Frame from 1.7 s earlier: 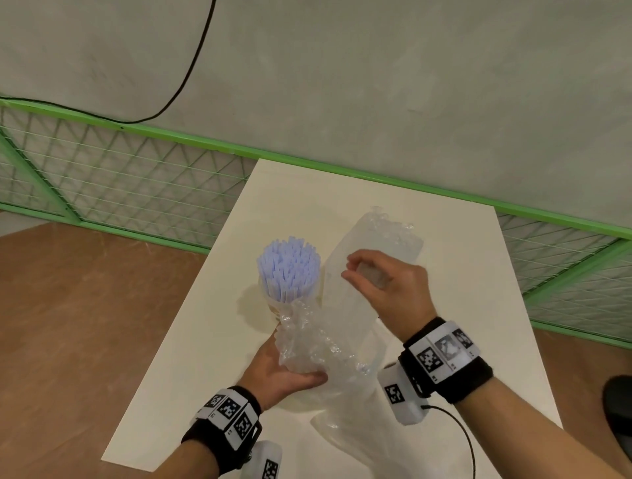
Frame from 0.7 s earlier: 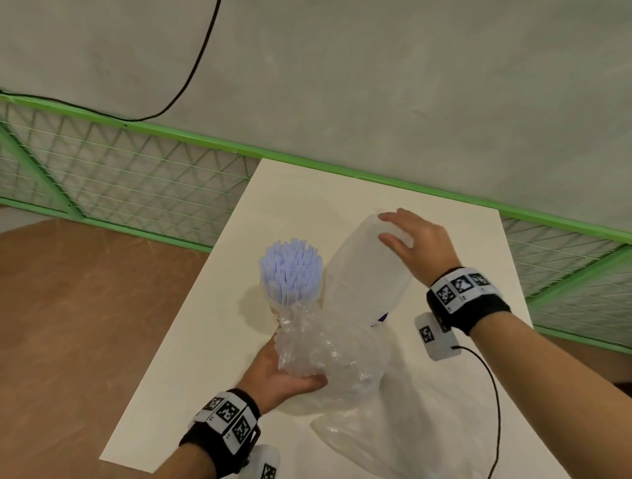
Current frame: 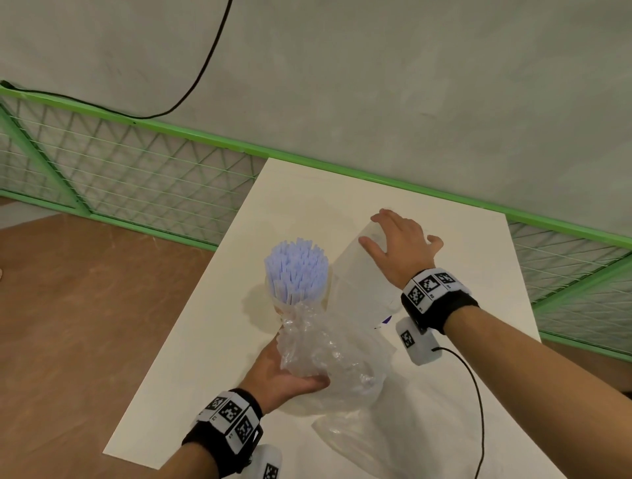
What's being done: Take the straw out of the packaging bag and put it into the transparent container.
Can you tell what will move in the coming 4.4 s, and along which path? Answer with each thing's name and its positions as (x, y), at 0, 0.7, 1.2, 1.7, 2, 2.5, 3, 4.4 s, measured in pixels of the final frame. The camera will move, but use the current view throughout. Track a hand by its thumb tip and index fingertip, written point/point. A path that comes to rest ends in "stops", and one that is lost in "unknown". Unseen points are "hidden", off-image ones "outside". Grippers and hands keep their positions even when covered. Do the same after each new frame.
large bundle of clear wrapped straws: (318, 344) (316, 341) (322, 341) (308, 339) stops
small bunch of clear straws: hidden hidden hidden (363, 366) (360, 366) (355, 366) (353, 371) (383, 363)
right hand: (364, 237)/(371, 220) (434, 330)/(388, 307) (346, 370)/(356, 330) (346, 357)/(349, 355) (337, 357)/(340, 338) (338, 359)/(336, 340) (333, 380)/(336, 354) (365, 351)/(368, 337)

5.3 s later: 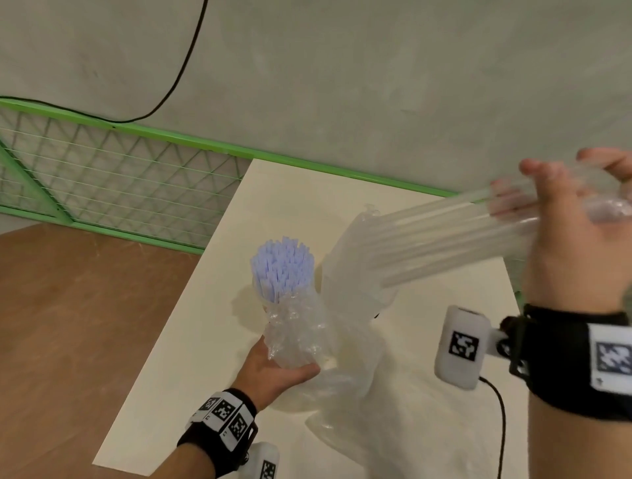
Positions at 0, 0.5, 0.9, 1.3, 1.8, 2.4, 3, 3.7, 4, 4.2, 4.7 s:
large bundle of clear wrapped straws: (298, 332) (295, 333) (296, 334) (299, 343) (300, 345) (297, 342) stops
small bunch of clear straws: (474, 229) (373, 255) hidden hidden hidden hidden hidden hidden hidden hidden hidden
small bunch of clear straws: hidden hidden hidden hidden (332, 322) (343, 320) (351, 312) (428, 222) (402, 241) (381, 256) hidden
left hand: (316, 369)/(302, 336) (315, 370)/(301, 339) (316, 372)/(302, 337) (319, 381)/(306, 338) (321, 383)/(307, 338) (322, 379)/(307, 337) (322, 375)/(306, 333) (316, 375)/(304, 338) stops
right hand: (541, 164)/(564, 161) (369, 238)/(370, 220) (359, 256)/(356, 226) (330, 345)/(312, 287) (322, 332)/(314, 307) (324, 318)/(327, 309) (332, 303)/(333, 293) (469, 159)/(482, 158) (398, 193)/(406, 180) (369, 238)/(371, 223) (347, 267)/(352, 221)

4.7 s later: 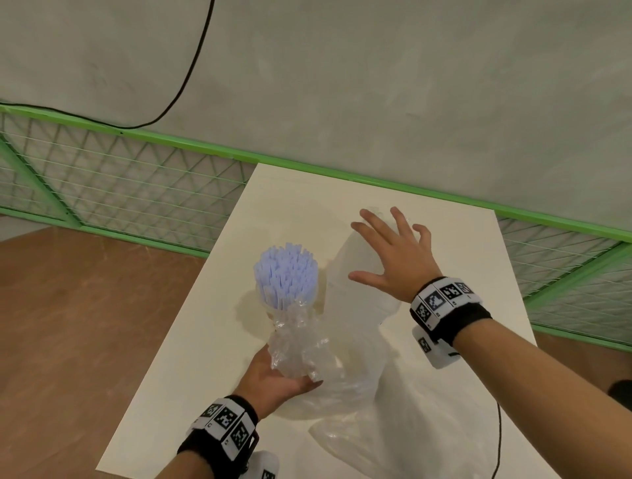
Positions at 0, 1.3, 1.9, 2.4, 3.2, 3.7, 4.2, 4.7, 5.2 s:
large bundle of clear wrapped straws: (297, 346) (312, 343) (297, 348) (293, 344) (292, 341) (294, 344) (297, 350) stops
small bunch of clear straws: hidden hidden (342, 354) (356, 344) (417, 252) hidden hidden hidden hidden
left hand: (319, 382)/(306, 345) (334, 380)/(317, 338) (329, 376)/(314, 339) (323, 375)/(306, 342) (320, 374)/(304, 343) (321, 375)/(304, 347) (325, 381)/(311, 340) (320, 377)/(312, 341) (321, 374)/(312, 340)
right hand: (351, 274)/(356, 227) (322, 379)/(328, 312) (327, 355)/(325, 338) (335, 338)/(338, 330) (424, 209)/(430, 202) (375, 277)/(364, 244) (318, 346)/(299, 292) (313, 347)/(312, 329) (315, 346)/(312, 331)

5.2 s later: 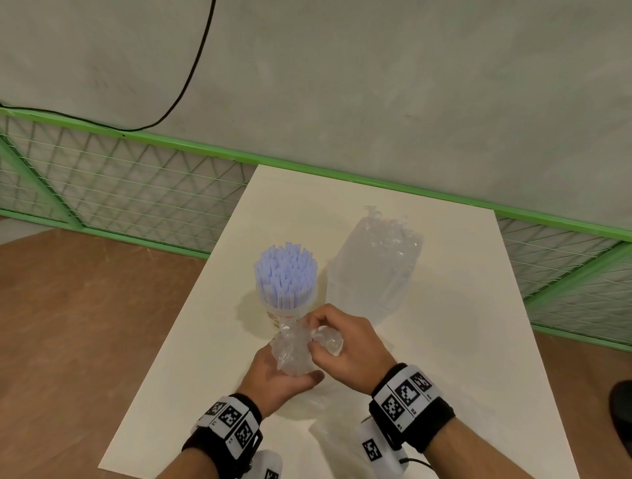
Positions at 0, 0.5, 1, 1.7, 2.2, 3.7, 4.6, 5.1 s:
small bunch of clear straws: (328, 340) (331, 339) (370, 318) (397, 251) hidden hidden hidden hidden
small bunch of clear straws: hidden hidden hidden hidden hidden (330, 343) (377, 310) (368, 220)
left hand: (321, 372)/(312, 339) (320, 372)/(311, 341) (318, 370)/(305, 339) (318, 374)/(302, 340) (316, 374)/(301, 343) (326, 366)/(315, 336) (307, 348)/(311, 346) (309, 351)/(311, 347)
right hand: (314, 344)/(311, 329) (315, 334)/(312, 330) (364, 277)/(364, 269) (392, 218)/(390, 203) (336, 287)/(344, 242) (314, 343)/(309, 334) (381, 262)/(391, 263) (397, 147)/(409, 151)

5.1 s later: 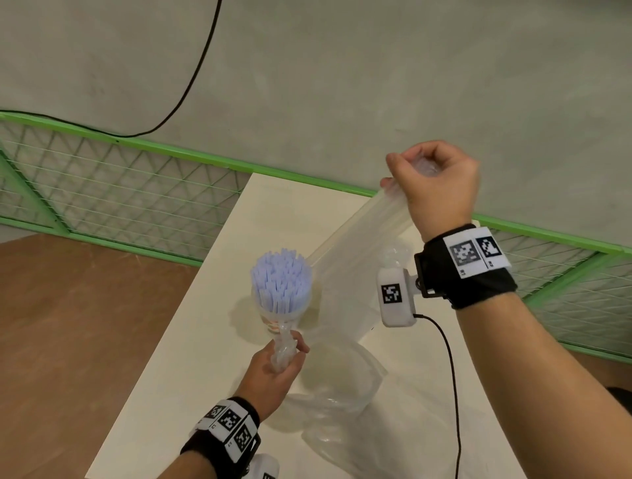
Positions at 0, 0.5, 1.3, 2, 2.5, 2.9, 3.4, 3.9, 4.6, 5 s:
large bundle of clear wrapped straws: (283, 349) (283, 348) (283, 351) (282, 353) (295, 355) (292, 355) (411, 265) (415, 259) hidden hidden
small bunch of clear straws: (363, 227) (376, 246) hidden hidden hidden hidden hidden hidden hidden hidden
left hand: (304, 355)/(306, 351) (304, 355)/(306, 353) (303, 355)/(304, 353) (301, 356)/(303, 355) (313, 360)/(314, 349) (315, 365)/(310, 350) (323, 348)/(333, 318) (344, 301)/(353, 294) (369, 297)/(366, 294) (376, 286)/(373, 279)
right hand: (390, 159)/(402, 163) (367, 200)/(375, 203) (352, 285)/(346, 252) (334, 266)/(337, 260) (329, 264)/(328, 259) (263, 361)/(268, 351) (426, 211)/(436, 219) (404, 203)/(415, 211) (373, 295)/(365, 273) (383, 273)/(369, 260)

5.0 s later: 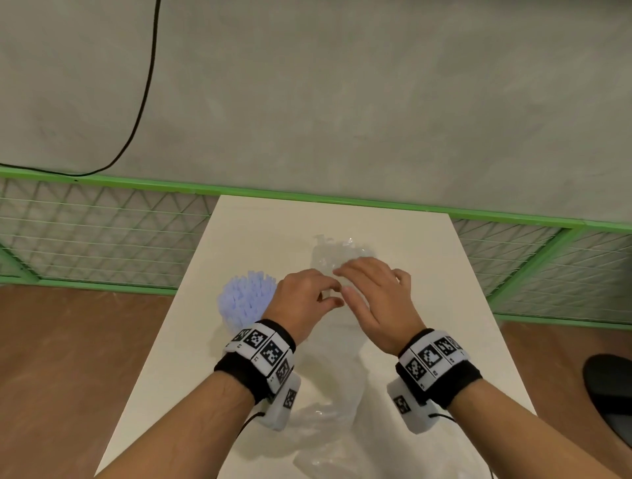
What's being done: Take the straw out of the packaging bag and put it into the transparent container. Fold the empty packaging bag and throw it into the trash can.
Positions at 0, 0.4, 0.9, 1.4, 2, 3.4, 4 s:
left hand: (344, 297)/(341, 290) (334, 305)/(339, 307) (327, 271)/(332, 251) (329, 276)/(335, 251) (344, 272)/(341, 247) (331, 263)/(322, 234) (340, 325)/(334, 283)
right hand: (347, 284)/(334, 272) (337, 283)/(323, 265) (331, 295)/(320, 280) (350, 267)/(348, 244) (355, 276)/(359, 254) (361, 266)/(364, 237) (343, 290)/(353, 259)

